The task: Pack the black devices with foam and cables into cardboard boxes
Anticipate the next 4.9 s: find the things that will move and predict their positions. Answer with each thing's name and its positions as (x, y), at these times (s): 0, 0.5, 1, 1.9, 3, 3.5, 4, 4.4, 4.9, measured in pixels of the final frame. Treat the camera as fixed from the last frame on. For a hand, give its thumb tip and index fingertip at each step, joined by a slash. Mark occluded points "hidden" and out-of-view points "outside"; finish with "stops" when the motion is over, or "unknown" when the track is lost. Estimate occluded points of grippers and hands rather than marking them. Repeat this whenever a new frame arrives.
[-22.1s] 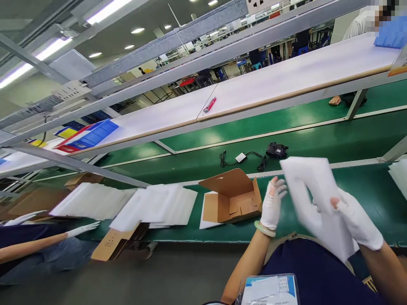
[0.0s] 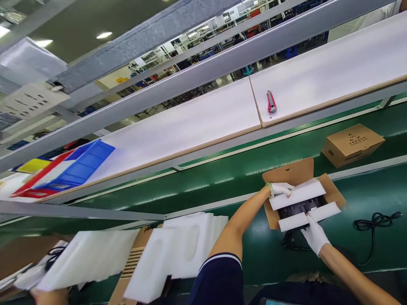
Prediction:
white foam insert with oval cutout: (298, 194) (292, 198) (294, 199) (297, 207) (302, 212) (304, 217) stops
white foam insert with oval cutout: (310, 217) (302, 222) (302, 223) (307, 233) (315, 239) (316, 248) (318, 240) stops
black pump device: (302, 206) (296, 210) (297, 212) (302, 219) (307, 224) (308, 230) (311, 226) stops
bundled black cable: (293, 242) (293, 242) (293, 242) (293, 242) (293, 242) (293, 242) (304, 276) (305, 278) (344, 252)

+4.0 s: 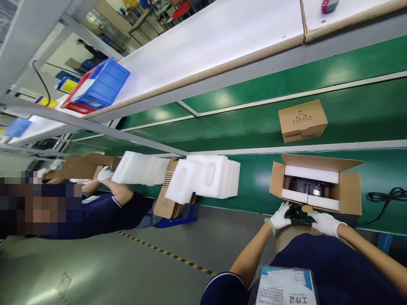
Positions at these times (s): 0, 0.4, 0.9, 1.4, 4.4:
white foam insert with oval cutout: (312, 174) (312, 174) (312, 174) (312, 174) (313, 165)
bundled black cable: (298, 214) (301, 215) (347, 205) (356, 211) (337, 170)
left hand: (290, 223)/(290, 205) (300, 208)/(309, 211) (308, 200)/(303, 191) (325, 198)/(319, 185) (327, 167)/(328, 164)
right hand: (314, 224)/(308, 216) (303, 234)/(300, 234) (362, 211)/(364, 224) unknown

